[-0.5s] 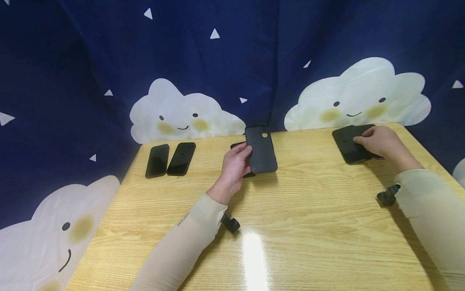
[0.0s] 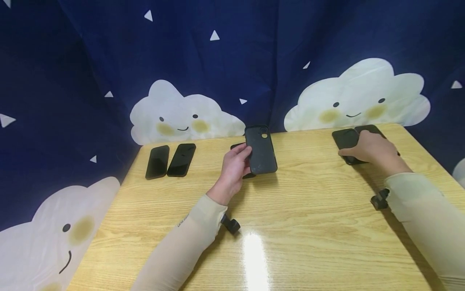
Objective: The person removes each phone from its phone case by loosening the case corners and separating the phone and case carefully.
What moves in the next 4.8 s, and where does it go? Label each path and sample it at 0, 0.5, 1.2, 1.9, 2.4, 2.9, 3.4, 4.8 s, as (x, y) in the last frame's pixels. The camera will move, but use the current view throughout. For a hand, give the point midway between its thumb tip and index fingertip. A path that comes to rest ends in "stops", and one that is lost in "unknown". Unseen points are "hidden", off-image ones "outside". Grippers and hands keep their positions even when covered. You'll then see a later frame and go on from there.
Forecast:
black phone case: (261, 150) (261, 149) (259, 149) (252, 147) (238, 145) (226, 147) (221, 154) (220, 161)
left hand: (253, 145) (253, 144) (252, 144) (244, 141) (229, 139) (218, 141) (212, 145) (213, 154)
right hand: (353, 145) (351, 143) (349, 142) (330, 137) (313, 146) (294, 161) (286, 174) (286, 178)

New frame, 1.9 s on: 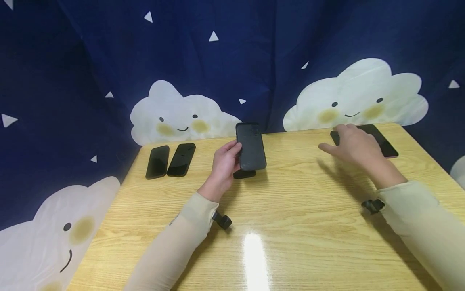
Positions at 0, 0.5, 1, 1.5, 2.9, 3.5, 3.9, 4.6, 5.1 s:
black phone case: (251, 146) (237, 144) (225, 146) (220, 153) (220, 161) stops
left hand: (243, 141) (229, 139) (218, 140) (212, 145) (212, 154) (211, 154) (205, 152) (186, 153) (187, 159)
right hand: (328, 137) (312, 146) (293, 161) (285, 173) (285, 177) (283, 179) stops

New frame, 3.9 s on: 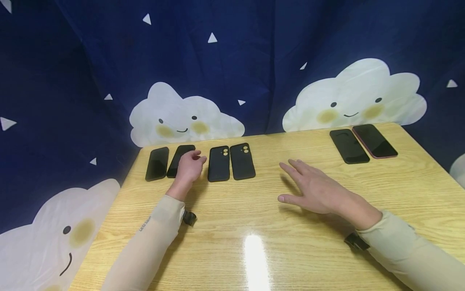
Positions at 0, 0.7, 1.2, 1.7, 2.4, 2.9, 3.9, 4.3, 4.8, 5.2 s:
black phone: (177, 158) (177, 158) (185, 157) (187, 156) (192, 150) (213, 143) (261, 145) (266, 147) (269, 149) (271, 149)
black phone case: (177, 159) (177, 159) (185, 157) (187, 157) (192, 151) (213, 144) (261, 146) (266, 147) (269, 150) (271, 150)
left hand: (205, 153) (185, 155) (186, 160) (188, 158) (188, 147) (209, 141) (256, 143) (262, 145) (265, 148) (266, 148)
right hand: (282, 180) (281, 180) (282, 181) (281, 180) (282, 171) (277, 155) (272, 125) (274, 126) (277, 129) (276, 125)

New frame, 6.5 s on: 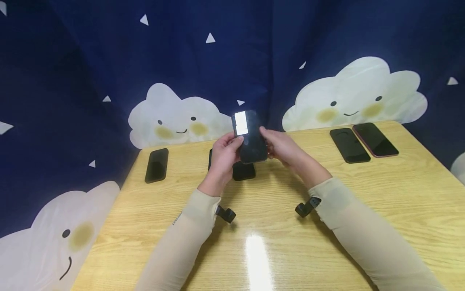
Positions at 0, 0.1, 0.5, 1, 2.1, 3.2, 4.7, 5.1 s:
black phone: (250, 137) (242, 133) (240, 134) (240, 134) (243, 134) (253, 138) (268, 138) (281, 133)
black phone case: (250, 137) (243, 134) (241, 134) (240, 135) (243, 134) (252, 139) (248, 144) (251, 143)
left hand: (247, 136) (241, 133) (238, 132) (238, 132) (239, 132) (248, 135) (245, 138) (244, 138)
right hand: (259, 135) (256, 143) (252, 153) (253, 153) (259, 152) (267, 141) (277, 132) (290, 127)

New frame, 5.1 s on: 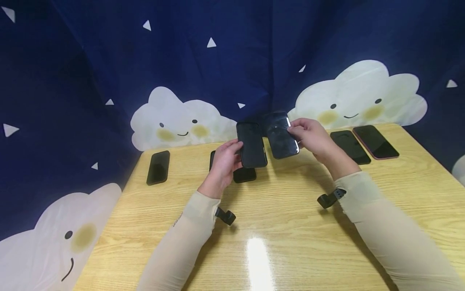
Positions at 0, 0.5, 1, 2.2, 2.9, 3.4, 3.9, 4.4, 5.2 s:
black phone: (281, 135) (305, 134) (323, 142) (326, 149) stops
black phone case: (251, 145) (251, 145) (252, 145) (252, 145) (252, 145) (247, 143) (230, 143) (209, 149) (197, 163)
left hand: (245, 140) (245, 140) (245, 141) (245, 141) (245, 141) (240, 139) (223, 138) (201, 143) (191, 155)
right hand: (290, 129) (313, 128) (330, 134) (334, 144) (333, 148) (329, 142) (309, 142) (295, 158) (287, 173)

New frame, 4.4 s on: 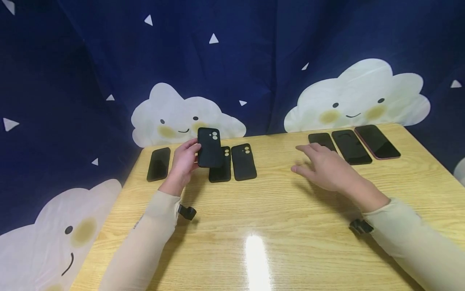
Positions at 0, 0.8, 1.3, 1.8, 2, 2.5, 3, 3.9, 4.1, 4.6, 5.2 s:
black phone case: (210, 147) (199, 161) (200, 164) stops
black phone in dark case: (158, 164) (158, 164) (158, 164) (158, 164) (158, 164) (158, 164) (162, 159) (164, 161) (165, 156) (182, 146) (209, 143)
left hand: (202, 140) (192, 153) (191, 157) (191, 159) (188, 158) (169, 155) (161, 165) (160, 160) (160, 155) (175, 145) (202, 143)
right hand: (297, 157) (288, 172) unknown

